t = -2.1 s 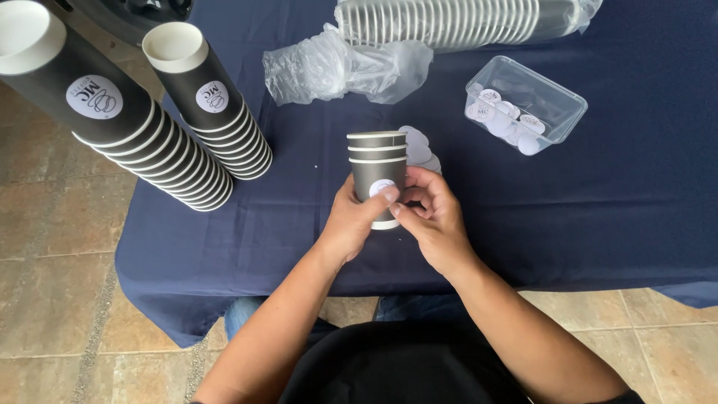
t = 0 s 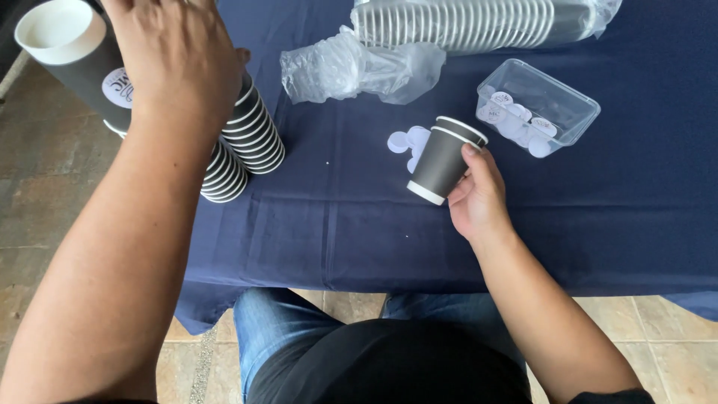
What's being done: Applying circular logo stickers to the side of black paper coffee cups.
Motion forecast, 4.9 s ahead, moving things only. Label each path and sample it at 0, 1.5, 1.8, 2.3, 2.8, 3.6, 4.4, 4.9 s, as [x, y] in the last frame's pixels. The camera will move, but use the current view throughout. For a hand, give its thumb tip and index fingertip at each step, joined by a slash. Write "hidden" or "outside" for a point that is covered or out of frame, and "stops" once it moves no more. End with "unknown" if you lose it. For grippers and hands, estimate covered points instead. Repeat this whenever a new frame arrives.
black paper cup: [440, 167] [378, 151] [372, 148] [318, 139] stops
black paper cup: [460, 132] [383, 117] [375, 112] [322, 100] stops
round logo sticker: hidden [497, 98] [511, 83] [419, 196] [411, 202] stops
left hand: [257, 54]/outside [387, 170]/[356, 142] [376, 165]/[359, 142] [405, 198]/[409, 196] [407, 199]/[412, 201] [408, 214]/[410, 208] stops
right hand: [467, 146]/[459, 140] [501, 108]/[503, 102] [513, 82]/[521, 77] [431, 194]/[430, 182] [412, 217]/[418, 206] [410, 219]/[411, 207] stops

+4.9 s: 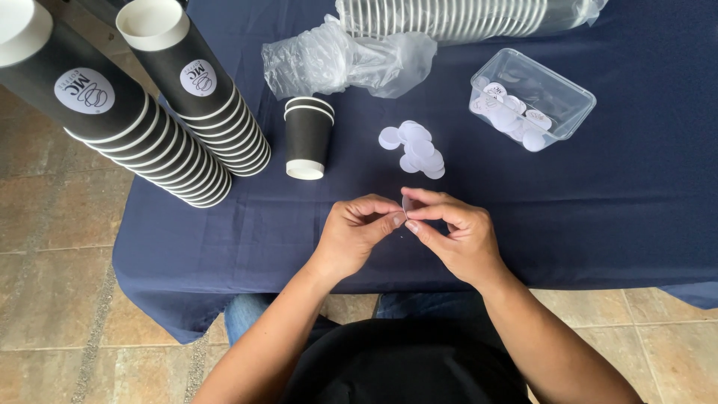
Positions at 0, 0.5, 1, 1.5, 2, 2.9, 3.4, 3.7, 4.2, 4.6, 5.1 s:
black paper cup: [307, 141] [307, 141] [307, 141] [307, 141] [307, 141] [307, 141] [307, 141] [307, 141] [307, 141] [311, 126] [371, 173]
black paper cup: [309, 103] [309, 103] [309, 103] [309, 103] [309, 103] [309, 103] [309, 103] [309, 103] [309, 103] [314, 99] [376, 128]
round logo sticker: [405, 206] [406, 206] [405, 206] [406, 206] [405, 206] [402, 209] [401, 206] [398, 197] [407, 186] [435, 176] [462, 142]
round white sticker backing: hidden hidden hidden hidden hidden hidden [418, 192] [414, 165] stops
left hand: [406, 217]/[405, 212] [405, 217]/[406, 211] [405, 215]/[406, 211] [405, 215]/[406, 210] [405, 216]/[408, 211] [399, 220]/[404, 214] [389, 217]/[393, 214] [379, 210]/[383, 207] [392, 196]/[397, 193] [336, 154]/[289, 110] [356, 161]/[375, 161]
right hand: [405, 224]/[405, 213] [406, 222]/[405, 213] [406, 220]/[405, 212] [405, 220]/[406, 209] [402, 222]/[404, 210] [400, 223]/[401, 210] [427, 190]/[423, 186] [447, 162]/[448, 150] [417, 200]/[417, 192] [449, 192]/[446, 183] [445, 192]/[466, 153]

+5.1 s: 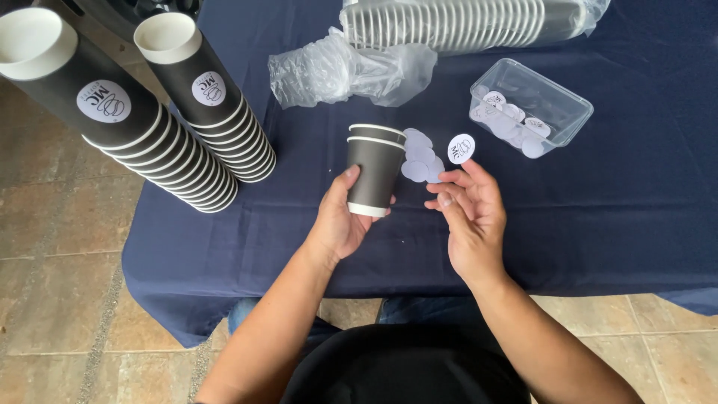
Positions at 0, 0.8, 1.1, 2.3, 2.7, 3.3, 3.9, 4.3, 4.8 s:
black paper cup: [372, 177] [373, 189] [381, 194] [386, 198] [388, 198] [388, 199] [385, 202] stops
black paper cup: [377, 134] [374, 147] [379, 155] [387, 159] [388, 159] [388, 159] [387, 163] stops
round logo sticker: [461, 148] [455, 174] [442, 188] [397, 201] [398, 201] [397, 201] [388, 204] stops
left hand: [358, 166]/[377, 166] [351, 167]/[387, 180] [387, 181]/[386, 174] [373, 178]/[384, 161] [390, 184]/[385, 163] [402, 192]/[381, 168] [407, 201]/[384, 174] [408, 205]/[374, 163] [412, 219]/[379, 157]
right hand: [444, 197]/[465, 159] [465, 193]/[465, 181] [458, 196]/[452, 192] [409, 203]/[403, 204] [410, 202]/[406, 203] [409, 201]/[406, 201] [413, 215]/[416, 195] [414, 207]/[415, 185] [408, 207]/[417, 183]

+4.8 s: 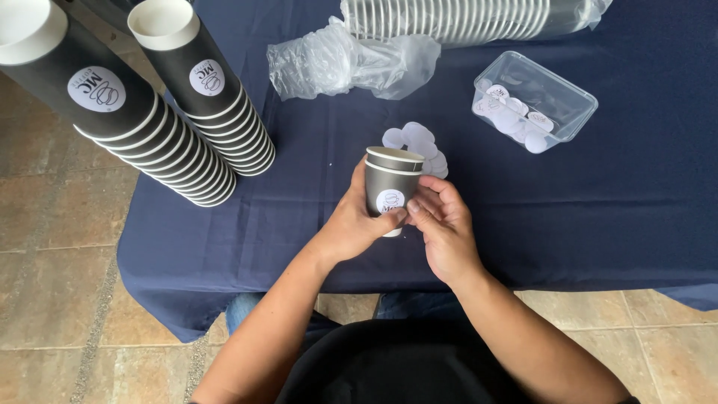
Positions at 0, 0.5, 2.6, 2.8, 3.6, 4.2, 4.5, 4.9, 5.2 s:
black paper cup: [390, 201] [391, 201] hidden hidden [187, 55] stops
black paper cup: [394, 162] [395, 163] [413, 183] [407, 182] [395, 159] [385, 158] [386, 149] [286, 151] [286, 151]
round logo sticker: [390, 202] [393, 202] hidden hidden [201, 66] stops
round logo sticker: hidden hidden hidden hidden hidden [516, 71] [449, 137] [412, 183] [409, 189]
left hand: [415, 215]/[382, 152] [389, 185]/[371, 146] unknown
right hand: [410, 203]/[420, 179] [408, 203]/[418, 177] [445, 154]/[443, 148] [436, 152]/[431, 144] [502, 102]/[506, 91] [517, 69]/[521, 71] [457, 144]/[465, 139] [435, 175]/[428, 185] [423, 186]/[416, 189]

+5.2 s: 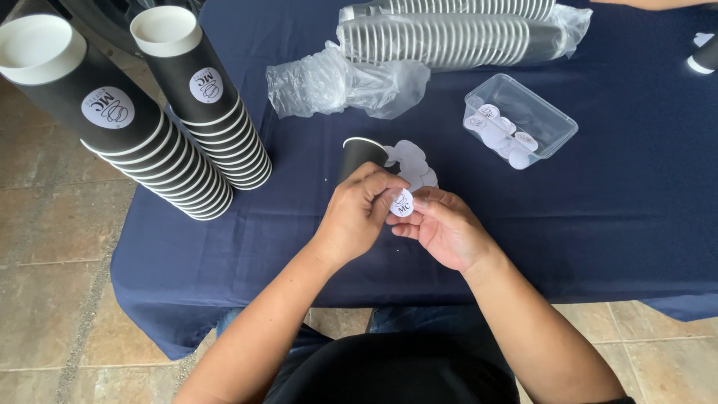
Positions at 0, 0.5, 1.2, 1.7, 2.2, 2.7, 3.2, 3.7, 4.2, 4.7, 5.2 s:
round logo sticker: [402, 202] [402, 190] stops
left hand: [396, 187]/[404, 186] [405, 199]/[407, 194] stops
right hand: [416, 199]/[408, 202] [406, 204]/[407, 198] [405, 202]/[405, 196] [405, 202]/[405, 196] stops

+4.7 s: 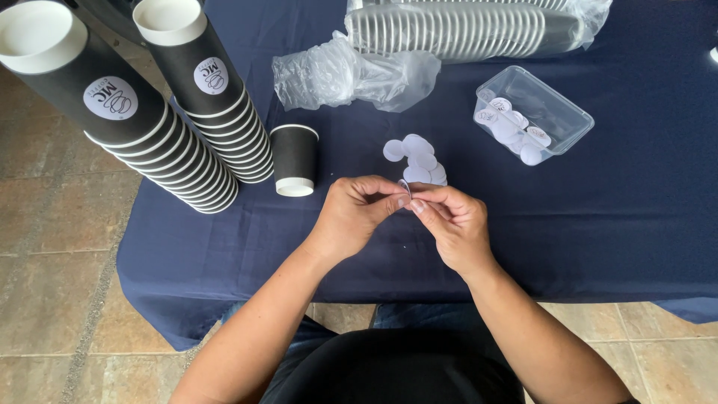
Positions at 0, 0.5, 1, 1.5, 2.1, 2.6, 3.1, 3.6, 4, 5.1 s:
round logo sticker: [407, 190] [407, 189] [406, 189] [406, 190] [404, 193] [406, 195] [406, 193] [406, 200] [393, 182] [426, 180]
round white sticker backing: hidden hidden hidden hidden hidden hidden hidden [411, 204] [417, 176] hidden
left hand: [412, 198]/[413, 191] [409, 199]/[411, 191] [407, 201]/[410, 192] [407, 199]/[411, 192] [403, 204]/[405, 199] [401, 203]/[408, 200] [412, 202]/[409, 200] [404, 206]/[405, 203] [384, 195]/[385, 195] [320, 180]/[291, 139]
right hand: [410, 204]/[410, 197] [410, 205]/[410, 197] [408, 205]/[409, 195] [408, 205]/[409, 197] [405, 206]/[407, 198] [411, 200]/[408, 199] [415, 204]/[411, 202] [419, 199]/[417, 196] [443, 163]/[444, 150] [437, 188]/[433, 181]

